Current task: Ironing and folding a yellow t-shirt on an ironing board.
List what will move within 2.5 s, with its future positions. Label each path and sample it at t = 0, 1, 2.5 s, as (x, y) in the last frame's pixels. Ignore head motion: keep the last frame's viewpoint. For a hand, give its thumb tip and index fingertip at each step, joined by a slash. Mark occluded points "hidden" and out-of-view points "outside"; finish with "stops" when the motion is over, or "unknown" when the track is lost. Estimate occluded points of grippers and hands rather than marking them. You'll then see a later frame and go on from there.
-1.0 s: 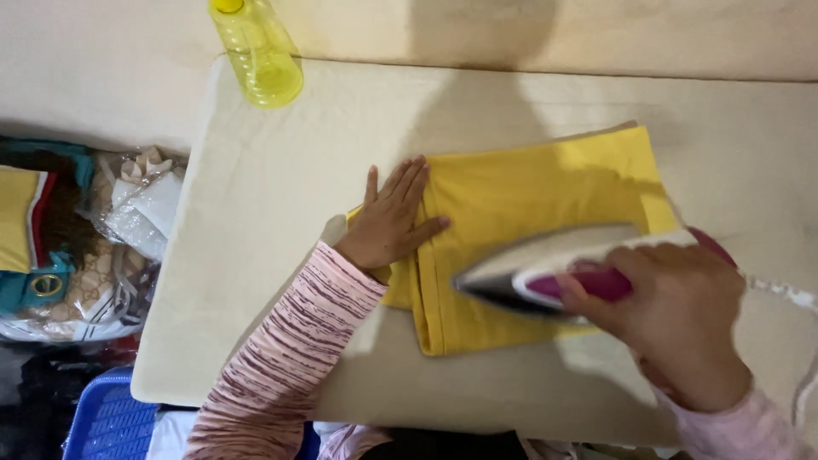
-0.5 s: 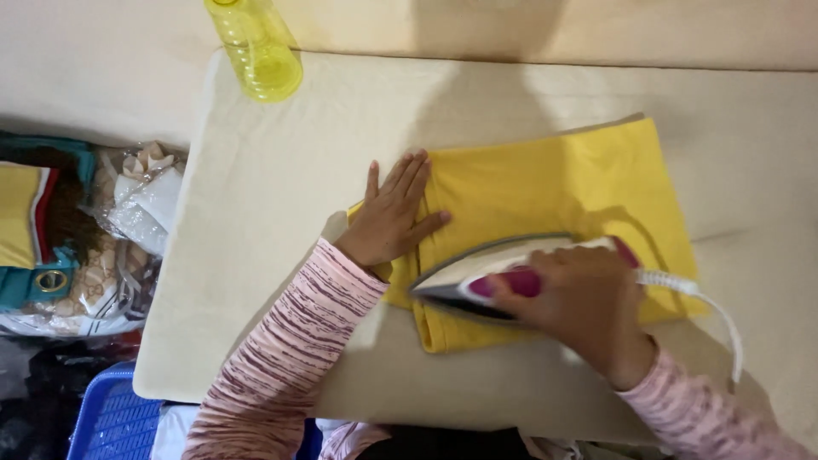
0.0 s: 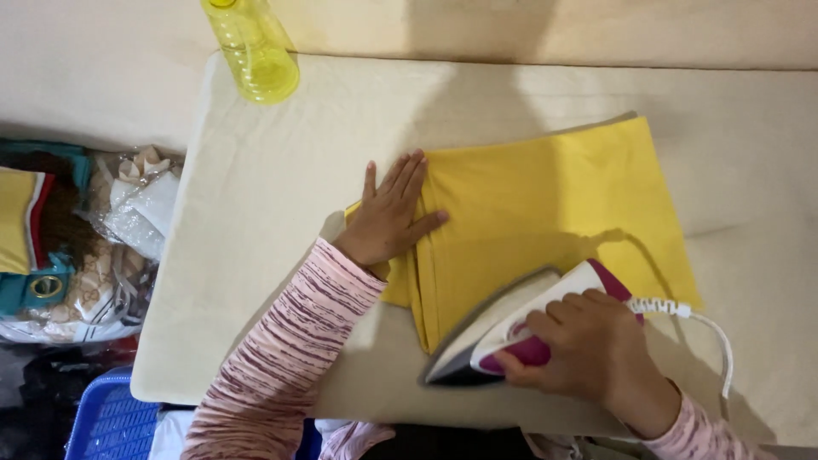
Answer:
white and magenta iron: (530, 325) (638, 271) (618, 158)
left hand: (443, 215)/(424, 161) (450, 301)/(448, 181) (456, 305)/(433, 200)
right hand: (494, 348)/(534, 334) (622, 275)/(655, 275) (615, 117)/(647, 127)

